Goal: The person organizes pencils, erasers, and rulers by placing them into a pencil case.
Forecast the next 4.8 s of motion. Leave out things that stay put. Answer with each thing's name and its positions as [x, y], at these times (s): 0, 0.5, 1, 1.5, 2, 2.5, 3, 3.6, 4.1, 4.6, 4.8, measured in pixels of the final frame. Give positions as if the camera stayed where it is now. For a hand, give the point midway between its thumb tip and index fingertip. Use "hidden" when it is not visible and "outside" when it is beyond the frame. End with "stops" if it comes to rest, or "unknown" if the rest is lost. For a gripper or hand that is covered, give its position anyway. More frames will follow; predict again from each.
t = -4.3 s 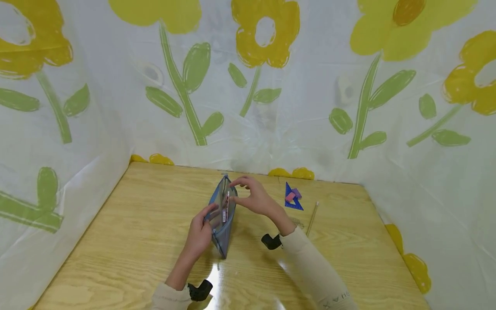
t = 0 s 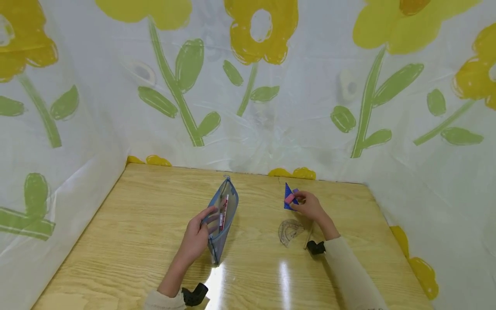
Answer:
pink eraser: [290, 198] [288, 199] [289, 200] [289, 203] [284, 204] [275, 206] [264, 205] [241, 206] [227, 213] hidden hidden
right hand: [291, 201] [287, 202] [288, 204] [289, 206] [283, 207] [275, 208] [263, 207] [240, 207] [226, 214] [221, 222] [225, 219]

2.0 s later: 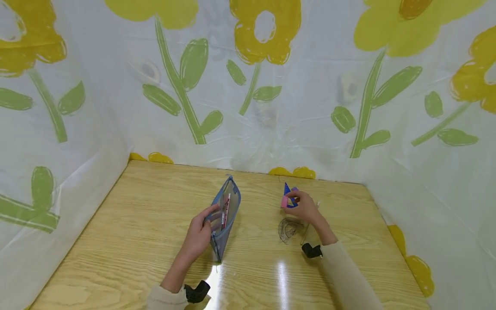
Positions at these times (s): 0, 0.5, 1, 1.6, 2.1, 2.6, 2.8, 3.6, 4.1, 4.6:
blue mesh pencil case: [225, 218] [225, 218] [225, 218] [224, 219] [224, 220] [223, 220] [222, 219] [213, 219] stops
pink eraser: [284, 201] [276, 203] [265, 202] [243, 202] [230, 208] hidden hidden hidden hidden hidden
left hand: [212, 213] [212, 213] [212, 213] [212, 214] [212, 214] [211, 214] [209, 215] [199, 218] stops
right hand: [284, 205] [275, 205] [264, 204] [242, 204] [228, 211] [223, 218] [227, 215] [266, 216] [298, 215] [313, 215]

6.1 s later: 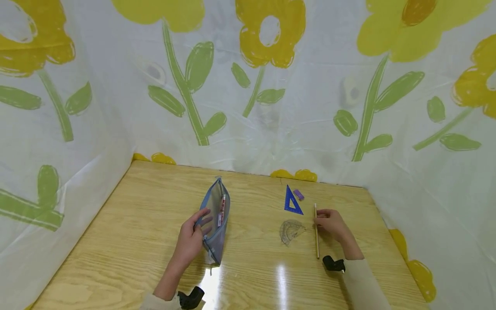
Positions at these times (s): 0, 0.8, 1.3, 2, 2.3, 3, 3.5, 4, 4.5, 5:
yellow pencil: [316, 231] [319, 229] [313, 224] [286, 212] [267, 208] [238, 209] [229, 208] [225, 208] [222, 209] [219, 216]
right hand: [314, 218] [320, 214] [316, 207] [292, 197] [276, 193] [246, 196] [238, 196] [226, 204] [220, 211] [218, 212]

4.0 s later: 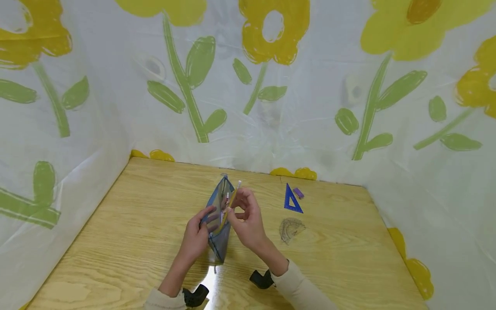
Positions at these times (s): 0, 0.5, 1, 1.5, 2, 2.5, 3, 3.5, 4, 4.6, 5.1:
yellow pencil: [229, 208] [224, 209] [222, 215] stops
right hand: [227, 202] [221, 210] [219, 210] [221, 204] [236, 200] [255, 202] [262, 208] [272, 214] [281, 214] [289, 209] [299, 201]

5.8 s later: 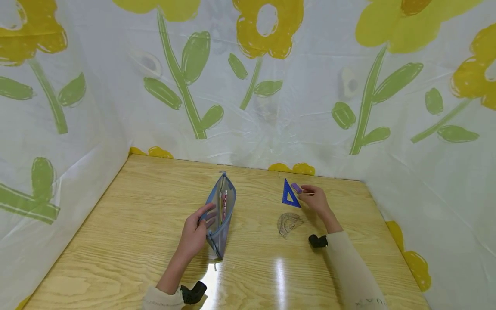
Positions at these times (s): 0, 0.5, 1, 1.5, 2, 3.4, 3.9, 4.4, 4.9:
purple eraser: [296, 188] [296, 188] [296, 188] [299, 184] [289, 182] [251, 183] [242, 194] [242, 196] [238, 197]
right hand: [299, 191] [298, 191] [297, 192] [300, 187] [289, 185] [251, 183] [242, 196] [241, 197] [236, 198]

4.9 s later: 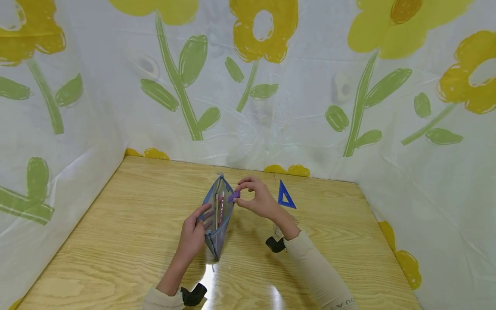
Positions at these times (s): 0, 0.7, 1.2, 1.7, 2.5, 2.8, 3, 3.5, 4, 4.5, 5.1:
clear protractor: [278, 230] [278, 230] [278, 230] [278, 230] [278, 230] [278, 230] [278, 230] [289, 221] [289, 219] [287, 214] [279, 212]
right hand: [232, 198] [233, 198] [235, 195] [246, 198] [280, 208] [285, 214] [285, 217] [283, 222] [287, 223] [287, 222] [282, 220]

